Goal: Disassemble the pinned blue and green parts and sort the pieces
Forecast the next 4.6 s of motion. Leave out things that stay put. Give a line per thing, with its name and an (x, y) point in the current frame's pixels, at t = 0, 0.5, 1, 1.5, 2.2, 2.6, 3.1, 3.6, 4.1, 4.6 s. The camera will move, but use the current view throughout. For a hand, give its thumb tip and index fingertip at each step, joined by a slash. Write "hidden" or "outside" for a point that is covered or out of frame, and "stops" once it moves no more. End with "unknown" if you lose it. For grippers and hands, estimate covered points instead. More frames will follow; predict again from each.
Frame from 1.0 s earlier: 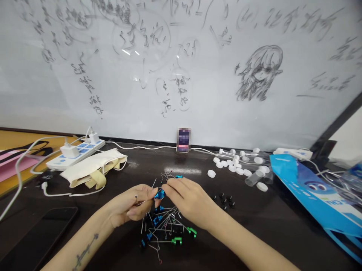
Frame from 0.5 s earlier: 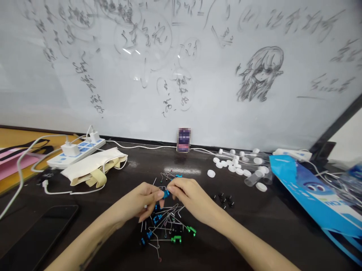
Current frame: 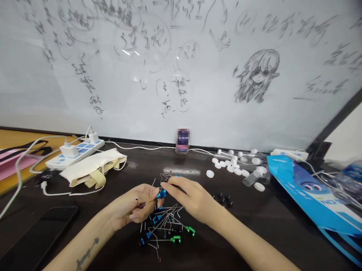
blue part on bent wire: (161, 193) (165, 193) (150, 179) (156, 180) (167, 186) (178, 188) (169, 180) (166, 176) stops
blue part on bent wire: hidden hidden hidden hidden hidden hidden hidden (158, 207) (166, 184) (165, 190)
left hand: (162, 190)/(161, 208) (164, 188)/(163, 199) (155, 175)/(157, 183) (160, 179)/(158, 186) (167, 187)/(167, 188) (176, 191)/(176, 191) (165, 178)/(167, 179) (150, 196)/(146, 199) (158, 179)/(154, 170) (164, 192)/(163, 197)
right hand: (174, 193)/(163, 186) (170, 189)/(164, 191) outside/(158, 251) (158, 258)/(158, 238) (213, 170)/(210, 166) (215, 188)/(213, 189) (179, 188)/(175, 188) (166, 192)/(165, 195) (167, 175)/(165, 192) (165, 181)/(164, 183)

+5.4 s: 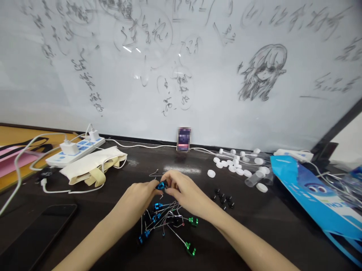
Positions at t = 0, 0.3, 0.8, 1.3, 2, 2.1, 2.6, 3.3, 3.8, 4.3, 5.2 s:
blue part on bent wire: (161, 186) (162, 189) (162, 186) (162, 189) (161, 188) (160, 188) (159, 189) (158, 194) (155, 190) (152, 184) hidden
small black screw knob: hidden hidden (168, 185) (167, 186) (167, 187) (167, 187) (166, 190) (164, 194) (162, 189) (170, 181) (204, 194)
left hand: (158, 191)/(157, 194) (159, 192)/(156, 196) (158, 191)/(156, 196) (160, 194)/(155, 197) (159, 192)/(154, 196) (158, 192)/(154, 195) (161, 193)/(159, 192) (160, 191)/(153, 203) (157, 185)/(153, 204) (154, 182)/(151, 195) (158, 206)/(161, 205)
right hand: (166, 188)/(163, 185) (166, 184)/(164, 188) (161, 194)/(162, 175) (167, 180)/(170, 191) (166, 185)/(166, 187) (165, 189)/(164, 184) (167, 187)/(167, 188) (164, 185)/(167, 199) (162, 197)/(161, 190) (172, 183)/(170, 182) (207, 192)/(208, 193)

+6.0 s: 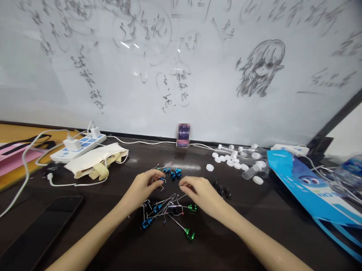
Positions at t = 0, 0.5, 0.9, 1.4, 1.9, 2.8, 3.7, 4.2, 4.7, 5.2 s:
blue part on bent wire: (162, 180) (173, 197) (177, 200) (173, 193) (171, 189) (171, 188) (172, 193) (170, 189) (172, 192) (169, 190)
small black screw knob: hidden (180, 198) (179, 196) (178, 192) (177, 189) (178, 188) (178, 188) (178, 189) (180, 193) (175, 192)
left hand: (164, 183)/(165, 180) (178, 204)/(175, 196) (181, 201)/(176, 204) (177, 194)/(171, 193) (176, 191)/(170, 191) (175, 191)/(169, 191) (174, 194)/(169, 193) (174, 193)/(169, 191) (175, 192)/(170, 194) (170, 179)/(165, 196)
right hand: (182, 187)/(180, 189) (176, 187)/(173, 203) (181, 185)/(186, 208) (178, 188)/(177, 200) (176, 197)/(177, 184) (178, 192)/(179, 186) (179, 189)/(179, 195) (177, 198)/(178, 182) (179, 185)/(177, 196) (178, 202)/(173, 196)

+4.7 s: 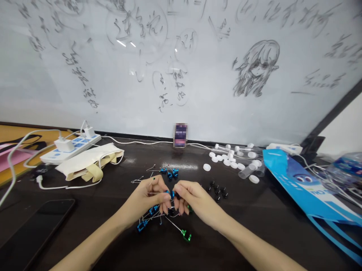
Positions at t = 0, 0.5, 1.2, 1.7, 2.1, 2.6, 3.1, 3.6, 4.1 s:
blue part on bent wire: (169, 193) (165, 191) (152, 183) (146, 185) (146, 189) hidden hidden hidden hidden
black part on bent wire: hidden hidden (172, 212) (172, 212) (172, 212) (171, 207) (180, 186) (173, 195) hidden
small black screw knob: (176, 194) (170, 193) (206, 157) (217, 161) (216, 169) stops
left hand: (172, 193)/(166, 195) (166, 180)/(161, 197) (156, 176)/(153, 178) (147, 175)/(146, 180) (145, 183)/(141, 175) (170, 219)/(168, 207) (152, 203)/(152, 204) (143, 208)/(142, 208) (158, 188)/(159, 186)
right hand: (175, 186)/(174, 197) (175, 204)/(169, 197) (208, 159)/(204, 159) (214, 162)/(209, 160) (186, 213)/(185, 206) (172, 208)/(171, 208) (182, 181)/(186, 191) (176, 191)/(174, 193) (167, 195)/(163, 202)

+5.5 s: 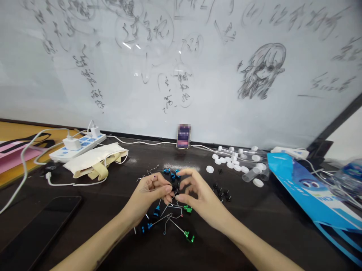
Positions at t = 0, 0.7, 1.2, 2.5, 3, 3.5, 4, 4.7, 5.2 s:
black part on bent wire: (173, 193) (174, 193) (176, 195) (177, 194) (175, 195) (170, 187) (163, 183) (142, 202) hidden
small black screw knob: (178, 191) (178, 192) (181, 194) (183, 193) (180, 195) (176, 191) (179, 191) (238, 211) (247, 208)
left hand: (174, 188)/(170, 190) (174, 189)/(170, 190) (174, 190)/(170, 190) (176, 192)/(171, 192) (174, 188)/(170, 193) (169, 180)/(169, 187) (165, 176)/(163, 184) (151, 195)/(147, 194) (145, 189)/(142, 189)
right hand: (176, 194)/(178, 182) (176, 194)/(178, 181) (180, 189)/(179, 190) (181, 187)/(181, 194) (180, 187)/(181, 203) (174, 200)/(171, 187) (183, 193)/(176, 195) (239, 207)/(241, 214) (243, 209)/(246, 206)

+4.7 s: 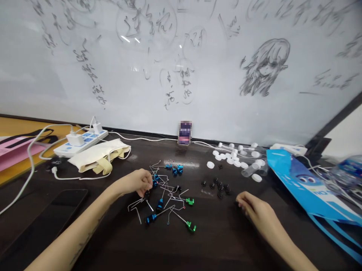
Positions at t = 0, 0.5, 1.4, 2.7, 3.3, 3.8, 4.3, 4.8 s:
blue part on bent wire: (160, 204) (160, 204) (155, 199) (176, 187) (176, 179) (179, 183) (177, 180) (176, 180)
small black screw knob: (238, 203) (246, 201) (222, 193) hidden hidden hidden hidden hidden
left hand: (156, 188)/(152, 188) (150, 183)/(147, 183) (160, 190)/(158, 195) (181, 189)/(175, 193) (176, 177)/(170, 182) stops
right hand: (239, 200)/(240, 206) (243, 202)/(245, 200) (225, 197)/(223, 196) (178, 175)/(180, 186) (181, 172)/(182, 186) (181, 175)/(179, 183) (179, 183)/(179, 180) (178, 183)/(179, 177)

